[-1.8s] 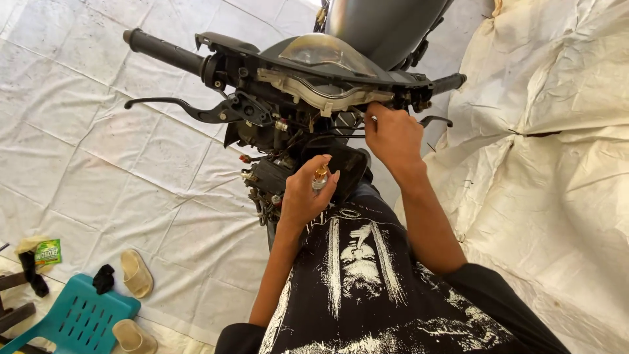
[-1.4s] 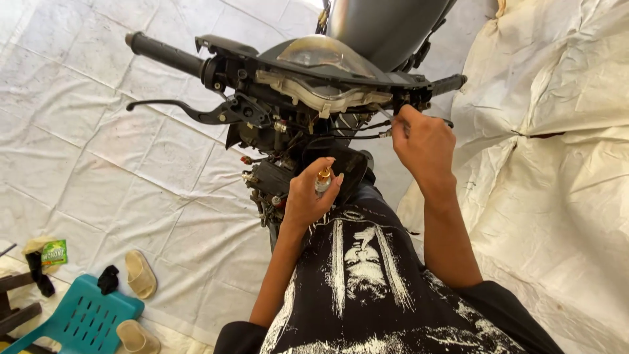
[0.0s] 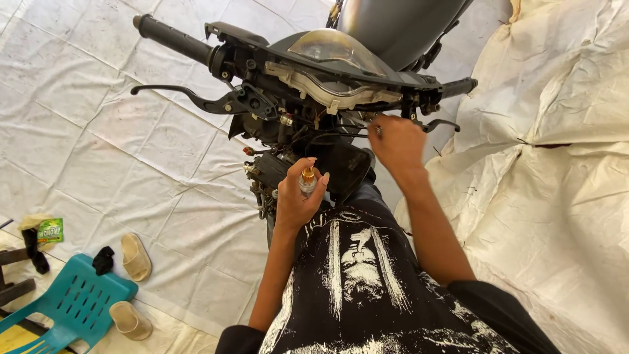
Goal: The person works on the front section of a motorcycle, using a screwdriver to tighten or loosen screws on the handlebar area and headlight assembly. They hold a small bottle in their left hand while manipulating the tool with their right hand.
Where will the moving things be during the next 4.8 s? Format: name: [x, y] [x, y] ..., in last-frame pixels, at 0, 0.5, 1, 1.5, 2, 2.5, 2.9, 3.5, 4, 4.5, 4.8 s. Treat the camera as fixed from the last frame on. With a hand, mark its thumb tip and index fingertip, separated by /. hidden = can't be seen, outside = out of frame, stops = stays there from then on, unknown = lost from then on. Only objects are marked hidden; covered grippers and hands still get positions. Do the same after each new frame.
small clear bottle with gold top: [308, 181] [319, 177] [323, 177] [326, 172] [322, 177] [323, 181] [316, 186] [315, 187] [310, 210] [328, 250] [324, 262]
slim metal screwdriver: [375, 126] [381, 122] [361, 121] [391, 129] [385, 124] [359, 118] [378, 120] [369, 121] [372, 119] [379, 117] [368, 111]
left hand: [326, 176]/[314, 160] [336, 174]/[328, 156] [334, 169]/[328, 153] [344, 165]/[330, 150] [336, 167]/[327, 156] [341, 175]/[330, 160] [334, 180]/[324, 165] [334, 183]/[322, 167] [329, 200]/[314, 189] [347, 237]/[327, 230] [344, 248]/[325, 241]
right hand: [373, 126]/[375, 127] [376, 119]/[377, 122] [358, 122]/[364, 123] [385, 127]/[390, 129] [379, 121]/[387, 123] [359, 120]/[365, 122] [373, 122]/[379, 123] [368, 124]/[377, 123] [373, 121]/[379, 120] [381, 121]/[390, 122] [373, 115]/[381, 117]

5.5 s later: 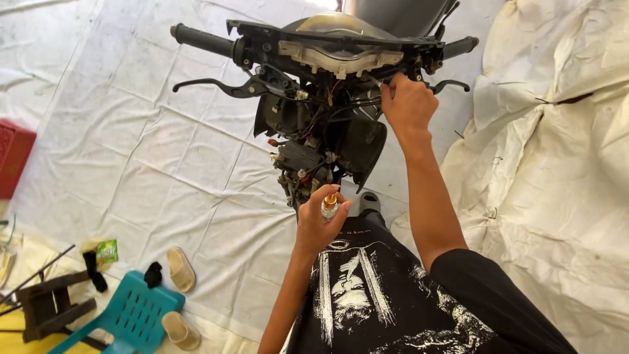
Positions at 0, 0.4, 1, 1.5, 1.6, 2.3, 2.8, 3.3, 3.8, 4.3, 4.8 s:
small clear bottle with gold top: [329, 206] [304, 193] [312, 164] [309, 157] [307, 154] [291, 135] [312, 122] [311, 130] [301, 125] [299, 129] [299, 130]
slim metal screwdriver: [381, 85] [372, 93] [369, 93] [352, 96] [358, 94] [353, 101] [351, 103] [380, 81] [367, 80] [360, 80] [365, 84]
left hand: [350, 203]/[337, 188] [326, 193]/[315, 175] [334, 163]/[320, 147] [329, 159]/[318, 141] [326, 156]/[317, 138] [306, 132]/[306, 114] [324, 118]/[321, 103] [326, 133]/[324, 114] [316, 125]/[311, 107] [316, 129]/[309, 112] [316, 132]/[308, 115]
right hand: [388, 90]/[393, 91] [377, 99]/[383, 106] [371, 101]/[378, 104] [354, 102]/[357, 104] [361, 102]/[368, 102] [358, 112]/[360, 113] [356, 113]/[358, 114] [373, 92]/[376, 88] [366, 80]/[363, 92] [352, 77]/[353, 89] [364, 78]/[361, 94]

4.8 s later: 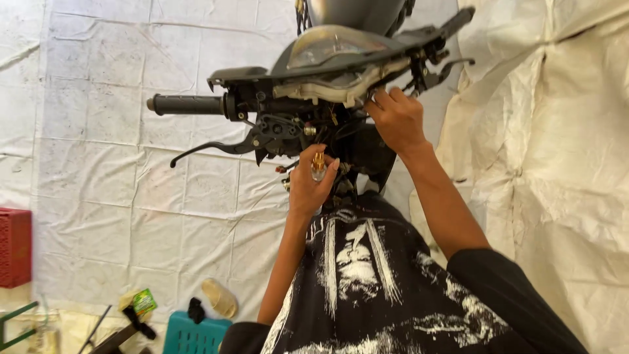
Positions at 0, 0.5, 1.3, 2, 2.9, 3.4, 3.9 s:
small clear bottle with gold top: [318, 166] [326, 166] [319, 170] [319, 169] [321, 171] [322, 174] [326, 182]
slim metal screwdriver: [374, 97] [391, 88] hidden hidden hidden hidden hidden
left hand: [337, 162]/[324, 148] [346, 162]/[332, 147] [336, 164]/[322, 148] [334, 164]/[321, 150] [335, 165]/[323, 150] [336, 168]/[323, 153] [341, 178]/[327, 162]
right hand: [372, 91]/[373, 108] [397, 82]/[392, 105] [354, 121]/[353, 122] [351, 120]/[348, 117] [347, 122]/[340, 113] [337, 122]/[331, 110] [339, 127]/[343, 123]

